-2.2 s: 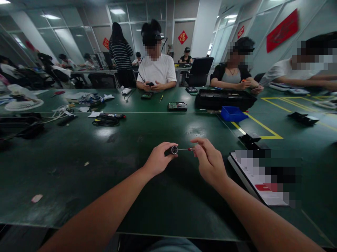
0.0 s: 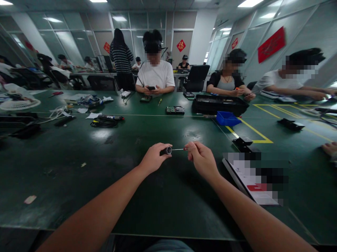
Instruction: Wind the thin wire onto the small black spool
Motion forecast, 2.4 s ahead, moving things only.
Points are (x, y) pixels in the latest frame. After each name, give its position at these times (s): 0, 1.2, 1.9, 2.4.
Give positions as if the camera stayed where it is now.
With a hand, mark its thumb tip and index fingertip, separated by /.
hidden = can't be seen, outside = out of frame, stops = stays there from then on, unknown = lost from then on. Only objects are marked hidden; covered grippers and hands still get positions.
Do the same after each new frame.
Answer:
small red-handled screwdriver: (184, 149) (188, 147) (189, 146) (191, 146)
small round metal insert: (169, 150) (169, 149) (172, 157) hidden
left hand: (170, 155)/(173, 147) (170, 154)/(173, 147) (168, 149)/(168, 142) (173, 159)/(172, 154)
right hand: (189, 143)/(185, 148) (195, 139)/(192, 143) stops

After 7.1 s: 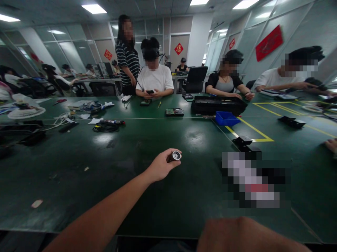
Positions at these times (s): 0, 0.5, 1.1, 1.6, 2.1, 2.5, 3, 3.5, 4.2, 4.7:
black cylindrical tool with silver rim: (174, 156) (174, 156) (166, 153) (167, 154) (168, 155) (169, 155) (166, 153) stops
small red-handled screwdriver: hidden hidden (183, 172) (188, 149) (186, 149) (187, 148) (184, 149) stops
small round metal insert: (176, 155) (176, 155) (173, 154) (171, 153) (171, 154) (172, 154) (169, 152) stops
left hand: (181, 164)/(182, 154) (180, 163)/(181, 154) (176, 159)/(177, 150) (174, 160)/(176, 150) (174, 160)/(176, 151) (174, 161)/(176, 151) (171, 157)/(173, 149) (170, 156)/(172, 147) stops

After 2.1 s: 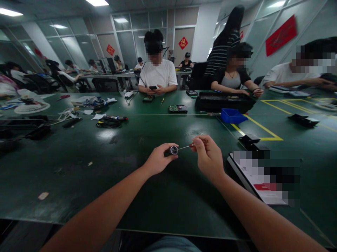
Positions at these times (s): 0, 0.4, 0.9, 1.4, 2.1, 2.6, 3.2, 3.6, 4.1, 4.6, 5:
black cylindrical tool with silver rim: (171, 151) (172, 152) (169, 149) (168, 148) (168, 148) (167, 148) (166, 148) (167, 145) (167, 147) (166, 150) (166, 150)
left hand: (177, 157)/(179, 147) (177, 157)/(179, 148) (174, 154)/(176, 145) (173, 152)/(175, 144) (172, 152)/(174, 144) (172, 152)/(173, 144) (171, 152)/(173, 144) (170, 149)/(174, 141) (170, 151)/(174, 143) (169, 153)/(173, 145) (169, 154)/(173, 145)
right hand: (196, 139)/(192, 142) (196, 137)/(193, 142) (190, 143)/(189, 141) (194, 137)/(189, 140) (194, 137)/(190, 140) (188, 140)/(190, 148) (189, 142)/(186, 142) (194, 135)/(190, 140) (193, 138)/(189, 140) (191, 141)/(188, 142) (188, 142)/(186, 143)

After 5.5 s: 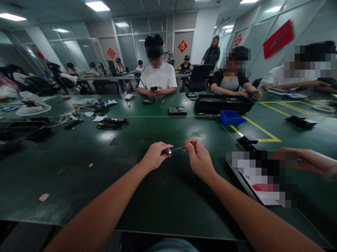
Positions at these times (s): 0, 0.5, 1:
black cylindrical tool with silver rim: (166, 151) (166, 150) (163, 144)
small round metal insert: (170, 151) (171, 150) (180, 155)
left hand: (170, 155)/(173, 147) (169, 155)/(171, 148) (172, 146)/(169, 145)
right hand: (188, 143)/(185, 145) (190, 142)/(188, 144) (194, 140)/(191, 140)

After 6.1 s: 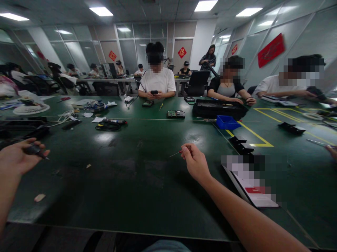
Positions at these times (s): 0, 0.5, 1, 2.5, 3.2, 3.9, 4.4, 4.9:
black cylindrical tool with silver rim: hidden (110, 139) (166, 151) stops
small red-handled screwdriver: (181, 152) (181, 152) (182, 152) (183, 148) (181, 148) (182, 151) (184, 147) (186, 148)
right hand: (184, 147)/(181, 150) (184, 147)/(182, 150) (184, 148)/(182, 150) (187, 145)/(186, 146) (184, 149)/(182, 147) (186, 148)/(181, 150) (191, 143)/(187, 144) (194, 141)/(191, 144)

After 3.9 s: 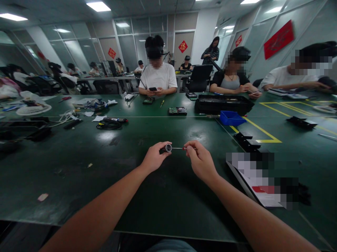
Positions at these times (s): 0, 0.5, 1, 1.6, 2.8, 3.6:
black cylindrical tool with silver rim: (165, 149) (168, 149) (168, 149) (168, 151) (164, 143) (171, 154)
small round metal insert: (168, 148) (171, 148) (171, 148) (171, 151) (173, 156) hidden
left hand: (169, 153)/(173, 144) (172, 154)/(174, 144) (171, 153)/(174, 144) (171, 154)/(176, 147) (169, 146)/(169, 139) (174, 159)/(174, 156)
right hand: (188, 146)/(183, 148) (193, 140)/(189, 141) (196, 138)/(193, 142) (192, 141)/(189, 143) (193, 141)/(190, 142) (193, 141)/(191, 141)

